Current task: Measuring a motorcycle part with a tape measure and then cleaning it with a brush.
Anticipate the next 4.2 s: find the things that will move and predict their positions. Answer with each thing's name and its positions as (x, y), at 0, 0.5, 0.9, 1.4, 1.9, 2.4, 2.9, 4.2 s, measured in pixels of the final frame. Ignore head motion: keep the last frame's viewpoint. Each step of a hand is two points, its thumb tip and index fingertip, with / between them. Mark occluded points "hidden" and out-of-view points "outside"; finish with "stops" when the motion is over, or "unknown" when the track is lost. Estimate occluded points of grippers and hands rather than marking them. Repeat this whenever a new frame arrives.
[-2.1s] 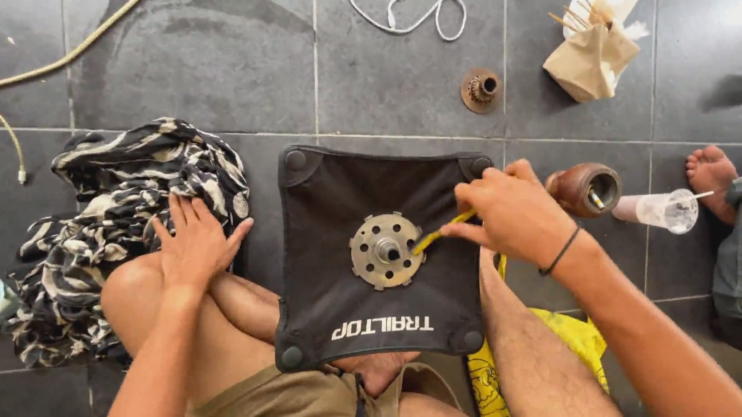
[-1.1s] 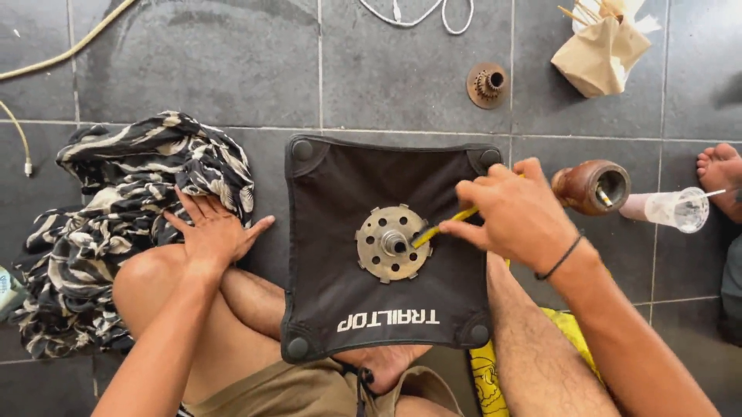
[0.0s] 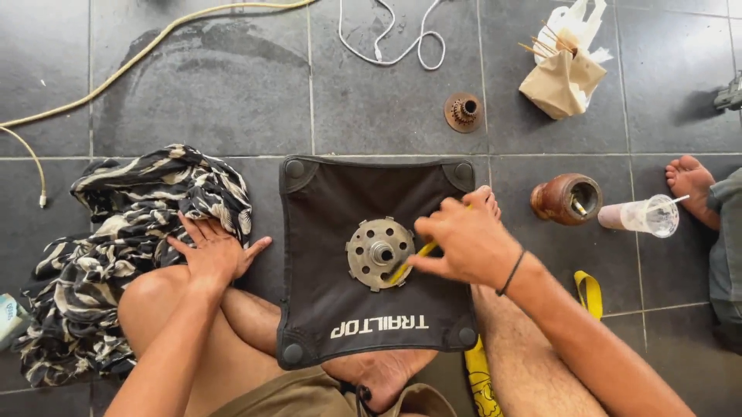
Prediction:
yellow-handled brush: (415, 258) (428, 234) (426, 236) (409, 267) (420, 247) (417, 249) (421, 246) (409, 265)
left hand: (271, 241)/(206, 217) (270, 240)/(205, 216) (270, 241)/(205, 216) (267, 228)/(211, 208) stops
right hand: (415, 261)/(435, 242) (424, 241)/(446, 225) (422, 243)/(443, 225) (409, 266)/(432, 246) (412, 256)/(437, 236) (414, 253)/(437, 233) (414, 255)/(438, 235) (405, 266)/(431, 243)

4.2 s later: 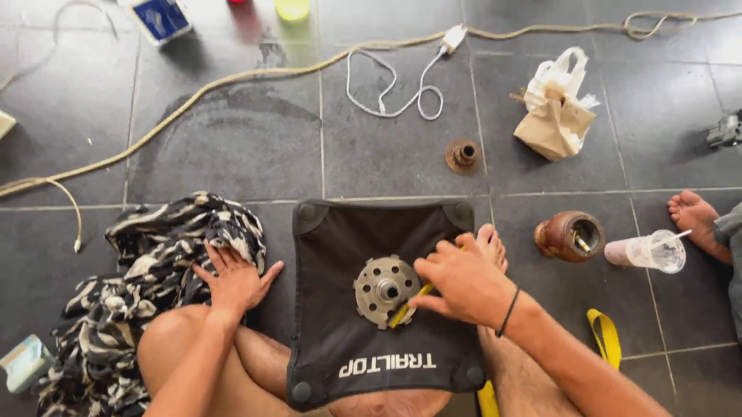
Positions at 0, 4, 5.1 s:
yellow-handled brush: (415, 301) (422, 276) (416, 277)
left hand: (282, 267)/(228, 246) (266, 267)/(216, 235) (271, 260)/(213, 241)
right hand: (411, 302)/(435, 279) (418, 277)/(443, 253) (411, 282)/(438, 255)

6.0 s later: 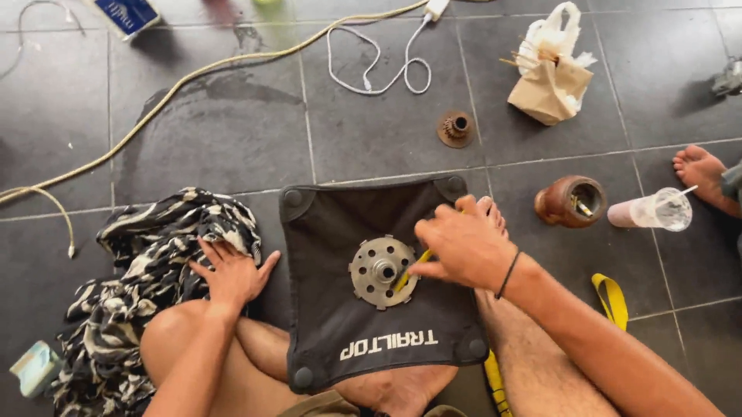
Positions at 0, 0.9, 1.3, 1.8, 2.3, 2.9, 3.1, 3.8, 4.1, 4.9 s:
round metal clutch plate with holes: (384, 271) (384, 271) (389, 271) (287, 277) (185, 271) (65, 236) (82, 67) hidden outside hidden
yellow-handled brush: (415, 266) (465, 248) (491, 244) (452, 252) (423, 183) (406, 139) (395, 130) (368, 246) (383, 353) (413, 394)
black Trailtop folding stool: (381, 278) (381, 278) (381, 278) (381, 278) (367, 252) (337, 213) (332, 221) (326, 314) (340, 375) outside
left hand: (279, 254)/(222, 239) (377, 301)/(371, 267) (400, 281)/(393, 262) (284, 283)/(289, 250) (139, 280)/(173, 232) outside/(67, 180) outside unknown
right hand: (410, 270)/(438, 242) (459, 256)/(481, 240) (491, 248)/(505, 238) (453, 260)/(475, 246) (428, 193)/(444, 154) (407, 165)/(420, 138) (394, 139)/(394, 125) (396, 220)/(369, 234) (409, 322)/(394, 332) (435, 392)/(448, 374)

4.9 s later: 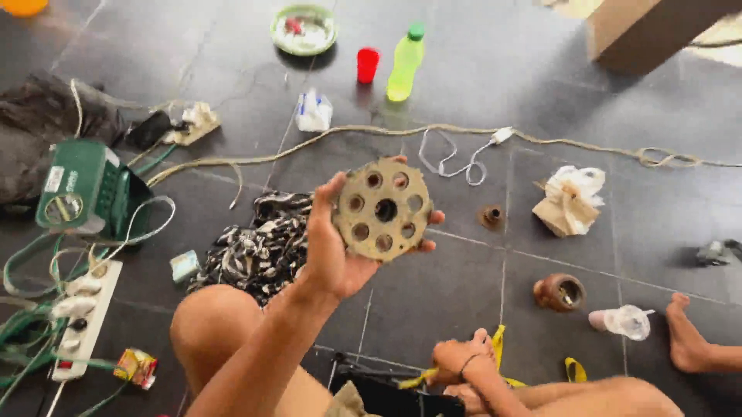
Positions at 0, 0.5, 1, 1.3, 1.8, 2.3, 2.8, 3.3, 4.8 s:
round metal clutch plate with holes: (383, 210) (505, 215) (487, 227) (476, 236) (469, 256) (474, 279) (476, 278) (479, 280) (491, 282)
yellow-handled brush: (419, 378) (624, 202) (552, 199) (480, 233) (503, 222) (496, 233) (481, 255) (482, 261) (506, 264)
black Trailtop folding stool: (383, 388) hidden hidden hidden (411, 373) stops
left hand: (343, 177)/(405, 162) (472, 145)/(562, 151) (472, 182)/(534, 191) (460, 194)/(521, 204) (453, 220)/(509, 238) (449, 240)/(490, 261) (457, 240)/(503, 269) (459, 241)/(511, 269) (474, 247)/(533, 250)
right hand: (435, 379)/(446, 374) (671, 204)/(653, 229) (600, 169)/(608, 207) (522, 193)/(539, 223) (541, 192)/(555, 225) (546, 199)/(556, 237) (528, 216)/(546, 256) (534, 221)/(547, 258) (558, 226)/(572, 270)

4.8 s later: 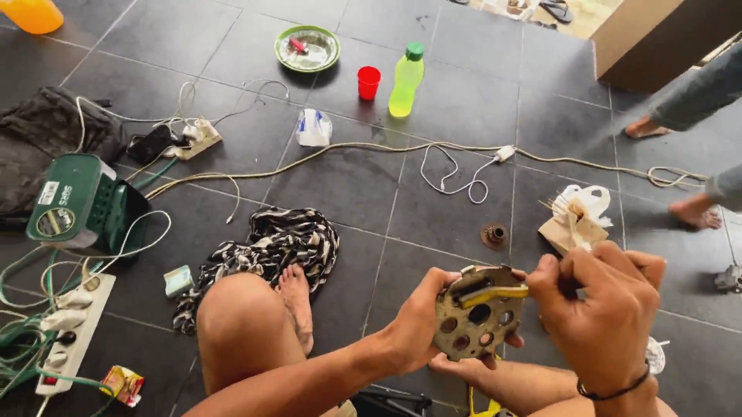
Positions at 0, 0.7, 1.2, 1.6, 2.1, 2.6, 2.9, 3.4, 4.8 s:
round metal clutch plate with holes: (478, 313) (507, 315) (516, 321) (512, 320) (510, 319) (506, 326) (500, 339) (487, 328) (491, 306)
yellow-handled brush: (494, 293) (518, 293) (527, 303) (525, 301) (521, 299) (518, 303) (508, 314) (486, 338) (483, 348)
left hand: (459, 275)/(524, 278) (487, 274)/(556, 290) (496, 280)/(567, 294) (488, 278)/(555, 296) (482, 274)/(545, 297) (478, 280)/(542, 297) (473, 290)/(554, 305) (464, 284)/(526, 302) (444, 259)/(487, 252)
right hand: (550, 253)/(565, 303) (575, 258)/(594, 309) (586, 268)/(608, 317) (585, 263)/(604, 313) (587, 260)/(610, 314) (576, 263)/(594, 308) (565, 271)/(595, 316) (539, 279)/(564, 323) (487, 359)/(490, 251)

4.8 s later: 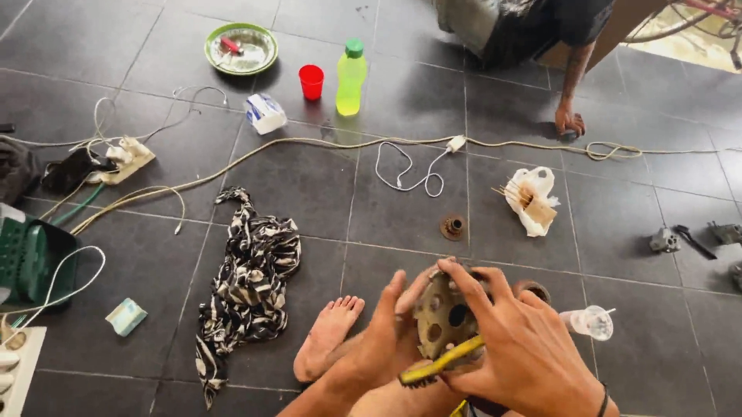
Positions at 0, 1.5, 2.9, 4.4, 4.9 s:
round metal clutch plate with holes: (450, 315) (510, 271) (494, 273) (514, 286) (461, 338)
yellow-handled brush: (445, 360) (495, 311) (481, 310) (499, 315) (457, 380)
black and white patterned cloth: (253, 281) (270, 214) (209, 359) stops
left hand: (399, 273)/(443, 259) (269, 272)/(256, 247) (178, 310)/(185, 298) (392, 396)/(395, 368) (337, 395)/(359, 356)
right hand: (451, 369)/(443, 260) (488, 330)/(512, 214) (471, 325)/(494, 199) (489, 344)/(512, 222) (457, 403)/(441, 268)

